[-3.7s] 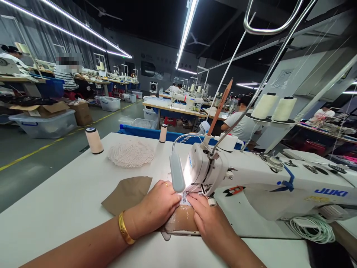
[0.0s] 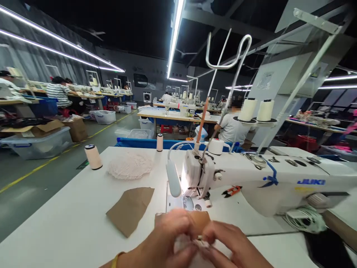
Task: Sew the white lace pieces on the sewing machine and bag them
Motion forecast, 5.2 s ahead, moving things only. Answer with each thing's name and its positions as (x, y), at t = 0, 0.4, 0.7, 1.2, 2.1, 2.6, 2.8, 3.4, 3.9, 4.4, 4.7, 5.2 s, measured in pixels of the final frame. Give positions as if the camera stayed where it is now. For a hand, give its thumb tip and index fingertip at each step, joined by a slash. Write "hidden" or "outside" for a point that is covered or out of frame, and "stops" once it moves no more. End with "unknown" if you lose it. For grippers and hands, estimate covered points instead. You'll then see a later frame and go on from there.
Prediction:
single white lace piece: (195, 253) (192, 235) (199, 250) (196, 247) (197, 235) (193, 217) (195, 211) (191, 209) (192, 208) (191, 207) (190, 206) (184, 205)
left hand: (196, 244)/(197, 247) (187, 236)/(183, 236) (183, 218)/(183, 231) (184, 217)/(184, 228) (182, 218)/(184, 223) (179, 219)/(188, 224) (178, 218)/(186, 220) (185, 215)/(185, 226) (182, 216)/(185, 224) (180, 219)/(184, 228) (183, 213)/(185, 221) (178, 204)/(184, 201)
right hand: (202, 243)/(205, 251) (186, 227)/(199, 229) (191, 212)/(195, 216) (196, 219)/(189, 224) (199, 212)/(189, 211) (193, 231)/(192, 230) (199, 212)/(193, 214) (196, 221)/(194, 230) (199, 220)/(192, 226) (198, 220)/(190, 221) (197, 216)/(192, 220) (197, 213)/(188, 206)

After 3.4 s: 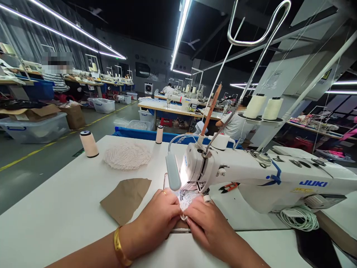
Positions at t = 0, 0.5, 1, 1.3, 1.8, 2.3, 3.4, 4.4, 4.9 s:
single white lace piece: (186, 203) (187, 201) (186, 201) (185, 199) (179, 198) (180, 198) (178, 201) (180, 198) (170, 190)
left hand: (180, 208)/(179, 219) (177, 209)/(179, 217) (175, 211)/(178, 221) (178, 206)/(180, 214) (173, 197)/(180, 194) (174, 209)/(172, 215) (177, 215)/(175, 230) (177, 200)/(178, 209) (170, 191)/(167, 196)
right hand: (190, 215)/(188, 223) (193, 213)/(186, 219) (193, 214)/(184, 214) (192, 210)/(186, 213) (192, 206)/(183, 200) (195, 208)/(185, 202) (197, 213)/(184, 214) (192, 206)/(183, 197) (192, 210)/(182, 206)

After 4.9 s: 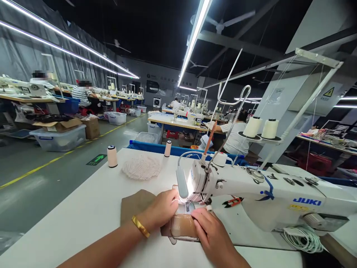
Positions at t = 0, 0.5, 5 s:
single white lace piece: (180, 199) (158, 250) hidden
stack of white lace pieces: (141, 166) (141, 166) outside
left hand: (179, 200)/(177, 204) (167, 235)/(163, 230) (120, 235)/(123, 212)
right hand: (198, 220)/(189, 216) (162, 258)/(167, 245) (157, 263)/(123, 242)

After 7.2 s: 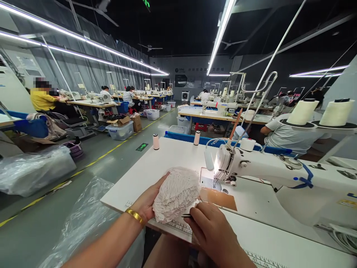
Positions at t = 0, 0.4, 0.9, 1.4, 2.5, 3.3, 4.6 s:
orange thread snips: (189, 216) (184, 233) (184, 229) (193, 220) (197, 213) (202, 205) (180, 217)
right hand: (189, 215)/(193, 222) (185, 230)/(190, 236) (186, 227)/(186, 233) (190, 222)/(190, 224) (190, 216)/(189, 216) (200, 207)/(199, 215) (180, 220)/(180, 223)

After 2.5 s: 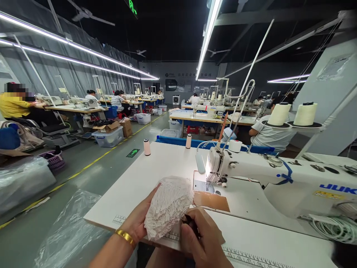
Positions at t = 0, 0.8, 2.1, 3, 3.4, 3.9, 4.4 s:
stack of white lace pieces: (168, 206) hidden (169, 204) (167, 205) (159, 203) (164, 210) (169, 239)
brown paper pattern piece: (200, 237) (200, 237) (200, 237) (200, 237) (200, 237) (192, 230) (150, 234)
orange thread snips: (190, 222) (195, 213) (172, 228) (169, 231) (211, 218) (263, 230) (263, 230)
right hand: (183, 225)/(183, 225) (194, 214)/(193, 223) (174, 231)/(174, 234) (170, 231)/(175, 234) (208, 217)/(211, 221) (206, 223)/(205, 209) (182, 238)/(173, 235)

